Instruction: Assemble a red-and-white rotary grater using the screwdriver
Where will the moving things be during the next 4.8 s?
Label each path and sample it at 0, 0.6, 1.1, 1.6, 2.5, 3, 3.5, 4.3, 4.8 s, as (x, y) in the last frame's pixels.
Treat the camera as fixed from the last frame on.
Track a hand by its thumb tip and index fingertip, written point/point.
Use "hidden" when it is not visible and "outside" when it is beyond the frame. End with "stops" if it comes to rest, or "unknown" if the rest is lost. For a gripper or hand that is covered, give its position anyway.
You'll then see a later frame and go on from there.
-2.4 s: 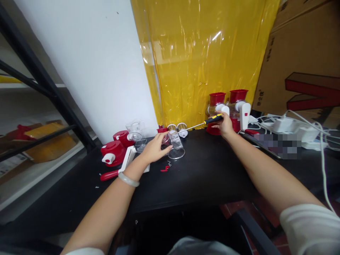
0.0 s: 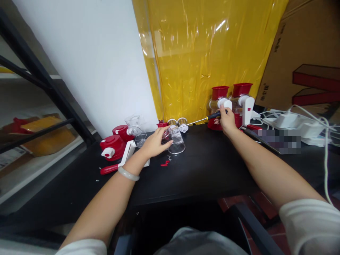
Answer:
left hand: (172, 142)/(170, 126) (172, 141)/(171, 126) (172, 141)/(171, 126) (172, 141)/(165, 129) (172, 141)/(168, 135) stops

